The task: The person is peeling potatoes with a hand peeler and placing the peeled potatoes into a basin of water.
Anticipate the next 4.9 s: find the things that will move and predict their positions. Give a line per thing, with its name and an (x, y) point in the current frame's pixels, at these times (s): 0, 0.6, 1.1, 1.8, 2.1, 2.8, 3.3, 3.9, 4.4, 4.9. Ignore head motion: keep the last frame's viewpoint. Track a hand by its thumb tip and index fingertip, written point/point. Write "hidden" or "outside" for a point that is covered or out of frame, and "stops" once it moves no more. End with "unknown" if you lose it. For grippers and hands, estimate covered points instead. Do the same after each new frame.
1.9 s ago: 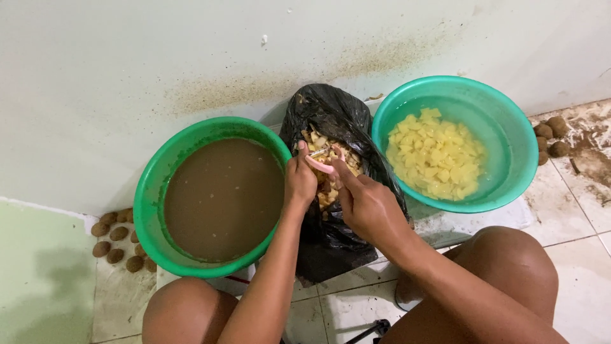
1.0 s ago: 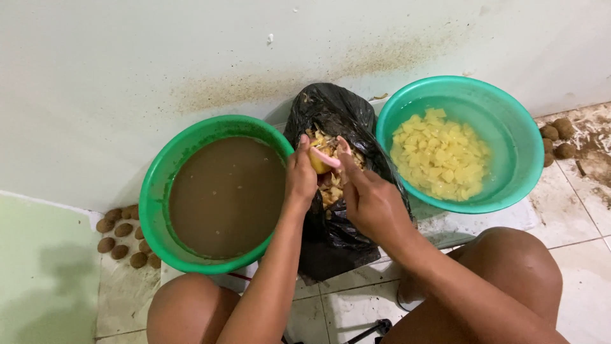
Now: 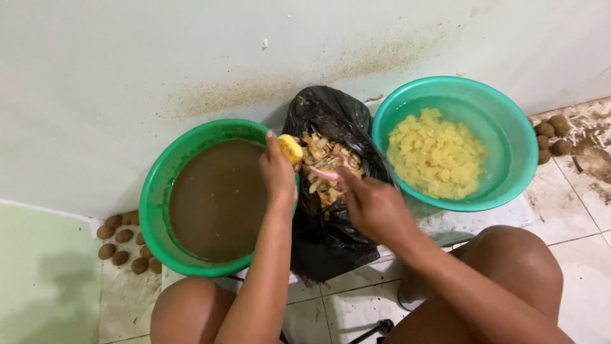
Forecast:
pink Y-shaped peeler: (337, 176) (340, 154) (332, 161) (352, 181) (345, 157) (350, 173) (340, 157) (333, 161) (333, 166) (330, 170)
yellow peeled potato: (289, 149) (310, 155) (313, 158) (297, 146) (312, 152) (303, 149) (315, 156) (317, 158) (311, 155) (306, 157)
left hand: (271, 133)/(298, 144) (293, 141)/(319, 146) (296, 142)/(318, 145) (276, 134)/(304, 132) (296, 137)/(322, 138) (284, 137)/(301, 132) (296, 142)/(321, 139) (299, 144)/(324, 155) (291, 141)/(319, 152) (297, 146)/(314, 152)
right hand: (342, 195)/(334, 176) (352, 169)/(337, 141) (339, 176)/(328, 147) (360, 193)/(349, 178) (357, 175)/(343, 149) (362, 184)/(348, 168) (350, 172)/(338, 147) (341, 176)/(332, 150) (340, 182)/(332, 154) (341, 186)/(329, 159)

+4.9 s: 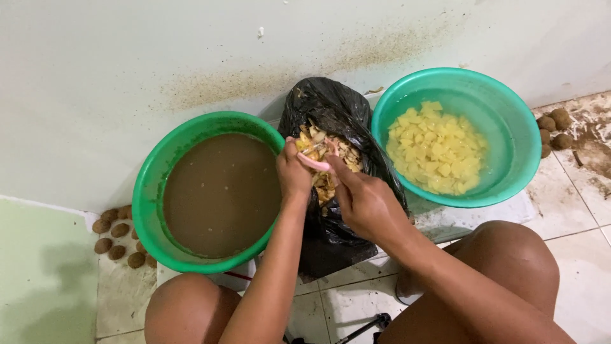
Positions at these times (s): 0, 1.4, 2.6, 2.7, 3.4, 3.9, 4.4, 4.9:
pink Y-shaped peeler: (329, 165) (363, 144) (337, 171) (352, 172) (329, 155) (349, 171) (352, 143) (334, 151)
yellow peeled potato: (305, 151) (307, 155) (271, 146) (285, 146) (310, 154) (289, 142) (300, 149) (311, 151)
left hand: (295, 140)/(313, 146) (286, 132)/(314, 147) (243, 128)/(271, 139) (257, 127)/(293, 135) (294, 135)/(312, 138) (268, 130)/(288, 129) (277, 133)/(305, 131) (286, 140)/(308, 129)
right hand: (340, 181)/(328, 154) (372, 161)/(360, 136) (346, 187)/(334, 165) (361, 188)/(350, 168) (342, 170)/(328, 145) (361, 185)/(345, 169) (359, 162)/(352, 132) (347, 167)/(335, 137)

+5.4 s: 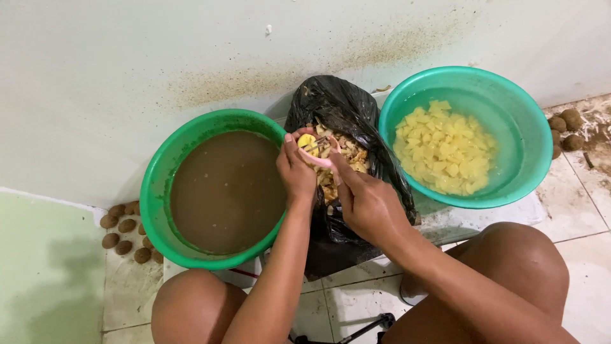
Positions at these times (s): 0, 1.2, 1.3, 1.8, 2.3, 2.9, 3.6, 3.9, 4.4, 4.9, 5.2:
pink Y-shaped peeler: (331, 162) (337, 167) (335, 166) (335, 168) (368, 154) (334, 159) (356, 154) (338, 160) (343, 173) (353, 156) (341, 165)
yellow peeled potato: (307, 146) (303, 148) (303, 152) (304, 156) (309, 153) (314, 158) (309, 154) (311, 155) (288, 145) (314, 146) (319, 152)
left hand: (288, 138)/(311, 131) (287, 129)/(309, 137) (289, 131)/(311, 146) (281, 137)/(306, 150) (285, 127)/(314, 149) (297, 135)/(317, 152) (290, 131)/(314, 145) (297, 134)/(319, 144) (267, 128)/(289, 137) (306, 130)/(319, 145) (304, 138)/(321, 155)
right hand: (341, 178)/(331, 150) (353, 182)/(338, 156) (350, 181)/(337, 154) (348, 178)/(335, 158) (379, 172)/(364, 154) (350, 174)/(332, 150) (368, 161)/(353, 142) (333, 177)/(343, 178) (346, 187)/(336, 166) (366, 168)/(355, 142) (353, 173)/(341, 155)

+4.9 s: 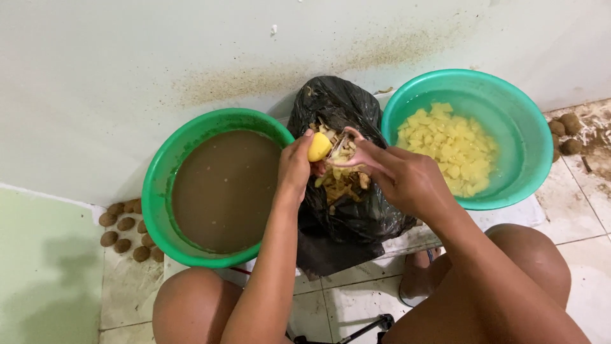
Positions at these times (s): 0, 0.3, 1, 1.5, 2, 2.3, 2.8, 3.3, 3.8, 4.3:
pink Y-shaped peeler: (358, 157) (346, 165) (373, 159) (360, 155) (375, 148) (377, 141) (325, 234) stops
yellow peeled potato: (318, 146) (322, 152) (305, 149) (320, 153) (323, 148) (322, 152) (321, 153) (327, 160) (422, 120) (416, 122)
left hand: (310, 130)/(322, 145) (308, 138)/(323, 156) (292, 129)/(312, 143) (340, 154)/(329, 144) (331, 163)/(325, 132) (332, 165)/(325, 136) (331, 166)/(317, 128) (339, 169)/(325, 131) (339, 178)/(321, 133) (293, 216)/(283, 184)
right hand: (370, 168)/(359, 143) (356, 174)/(344, 155) (383, 167)/(369, 152) (371, 169)/(359, 139) (385, 160)/(377, 139) (376, 152)/(379, 139) (330, 243)/(333, 230) (358, 164)/(357, 157) (412, 130)/(424, 109) (498, 65)/(502, 65)

